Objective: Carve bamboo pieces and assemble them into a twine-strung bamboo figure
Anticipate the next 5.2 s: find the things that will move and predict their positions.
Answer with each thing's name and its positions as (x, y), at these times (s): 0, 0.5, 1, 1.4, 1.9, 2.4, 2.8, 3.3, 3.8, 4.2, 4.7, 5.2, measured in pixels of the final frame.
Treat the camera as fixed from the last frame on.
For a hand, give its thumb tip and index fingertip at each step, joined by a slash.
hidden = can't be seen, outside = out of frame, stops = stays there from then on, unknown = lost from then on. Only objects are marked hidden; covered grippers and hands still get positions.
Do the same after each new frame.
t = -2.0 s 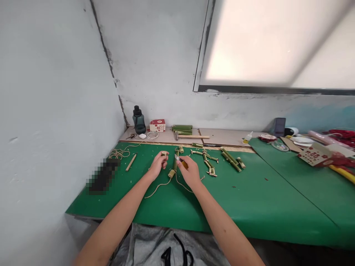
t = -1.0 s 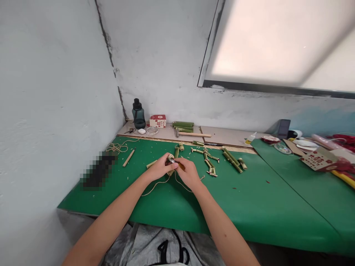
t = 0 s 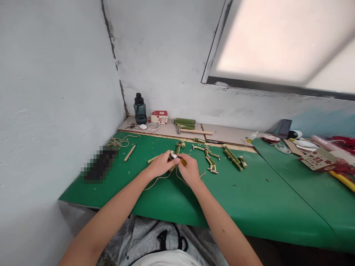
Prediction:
yellow utility knife: (182, 160) (182, 161) (182, 161) (184, 159) (183, 160) (183, 161) (183, 162) (189, 158) (188, 159) (188, 161) (184, 163) (190, 159)
left hand: (180, 159)/(171, 161) (179, 158)/(170, 158) (179, 160)/(171, 158) (178, 158)/(169, 159) (178, 158)/(171, 157) stops
right hand: (178, 160)/(174, 158) (177, 158)/(174, 157) (176, 159)/(173, 157) (179, 156)/(178, 154) (177, 158)/(174, 156) (177, 159)/(175, 157) (176, 160)/(174, 158) (182, 154)/(182, 153) (182, 154)/(181, 153) (180, 157)/(178, 157) (176, 160)/(174, 161) (183, 155)/(181, 157)

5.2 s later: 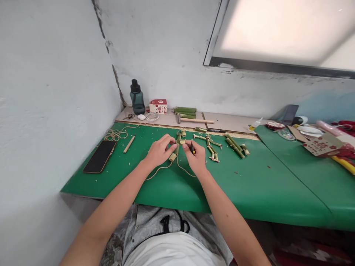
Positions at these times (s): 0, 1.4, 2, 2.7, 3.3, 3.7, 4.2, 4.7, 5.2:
yellow utility knife: (192, 149) (186, 154) (188, 150) (186, 150) (187, 150) (189, 148) (191, 149) (190, 149) (194, 147)
short green bamboo tube with carved end: (172, 146) (169, 142) (166, 137) (169, 141) (171, 143) (174, 146) (172, 149) (171, 149) (171, 146)
left hand: (176, 145)/(174, 145) (180, 147)/(173, 144) (166, 138)/(170, 136) (170, 141)/(173, 140) (172, 144)/(174, 141) (173, 147)/(179, 140) (172, 150)/(175, 151) (172, 149)/(173, 152) (175, 148)/(173, 145)
right hand: (184, 144)/(182, 146) (179, 150)/(175, 147) (180, 148)/(180, 144) (179, 148)/(181, 151) (181, 146)/(181, 152) (183, 145)/(182, 148) (186, 143)/(182, 147) (185, 144)/(181, 147) (190, 142)/(185, 145)

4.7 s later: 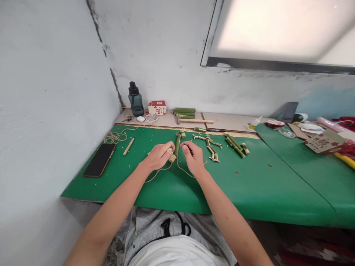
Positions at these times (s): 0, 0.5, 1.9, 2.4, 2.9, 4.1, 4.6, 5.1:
yellow utility knife: (189, 150) (193, 148) (185, 152) (185, 153) stops
left hand: (171, 151)/(173, 153) (174, 149)/(172, 146) (181, 150)/(178, 142) (182, 151)/(174, 146) (182, 152)/(174, 146) (181, 157)/(174, 151) (180, 157)/(173, 153) (179, 157)/(172, 155)
right hand: (183, 145)/(180, 148) (188, 143)/(184, 146) (177, 149)/(175, 153) (177, 150)/(175, 152) (176, 150)/(175, 153) (177, 155)/(176, 157) stops

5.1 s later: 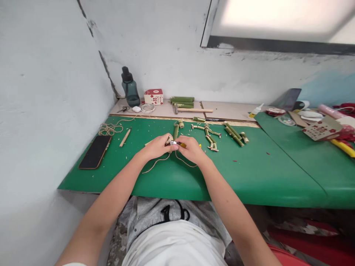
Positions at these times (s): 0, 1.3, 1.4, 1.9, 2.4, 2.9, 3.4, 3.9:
yellow utility knife: (182, 145) (182, 142) (181, 143) (181, 144) (180, 143) (187, 135) (183, 137) (182, 139)
left hand: (178, 147)/(170, 145) (177, 142)/(169, 140) (177, 143)/(170, 140) (178, 144)/(172, 142) (178, 143)/(169, 143) (178, 140)/(170, 143) (169, 136)/(172, 137) (171, 133)/(170, 139)
right hand: (177, 145)/(173, 146) (175, 141)/(174, 144) (174, 142)/(174, 148) (176, 144)/(176, 149) (175, 142)/(176, 147) (188, 129)/(185, 138) (183, 132)/(181, 139) (181, 133)/(180, 141)

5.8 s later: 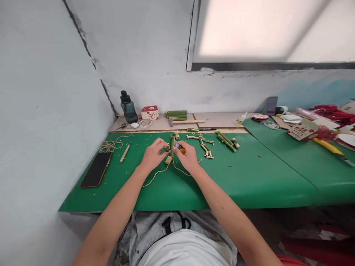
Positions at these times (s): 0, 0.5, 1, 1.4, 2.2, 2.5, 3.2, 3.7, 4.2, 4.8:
yellow utility knife: (181, 150) (182, 148) (184, 148) (181, 149) (179, 148) (180, 148) (180, 150) (180, 151) (181, 153) (188, 157)
right hand: (174, 147)/(175, 148) (176, 146)/(175, 146) (175, 146)/(175, 144) (177, 150)/(176, 141) (177, 149)/(175, 141) (177, 148)/(175, 141) (181, 151)/(176, 147) (181, 153)/(175, 147) (180, 154)/(174, 148) (174, 153)/(167, 149)

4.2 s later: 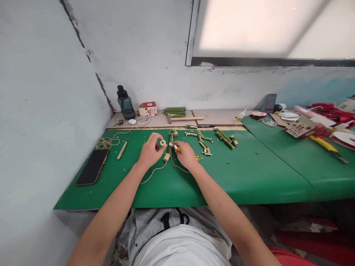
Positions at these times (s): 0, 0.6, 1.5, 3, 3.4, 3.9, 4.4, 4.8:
yellow utility knife: (179, 150) (187, 154) stops
short green bamboo tube with carved end: (162, 143) (167, 148) (173, 144) (161, 158) stops
thin pale bamboo stick: (122, 150) (122, 150) hidden (149, 144) (151, 137) (147, 140) (146, 145) (145, 141)
left hand: (164, 145)/(162, 142) (168, 149)/(168, 147) (126, 137)/(124, 133) (147, 139)/(152, 136) (157, 139)/(156, 136) (152, 136)/(151, 136) (146, 132)/(144, 145) (146, 131)/(144, 147)
right hand: (178, 150)/(172, 145) (172, 150)/(165, 146) (172, 146)/(171, 142) (158, 162)/(157, 157) (161, 159)/(157, 155) (160, 160)/(158, 155) stops

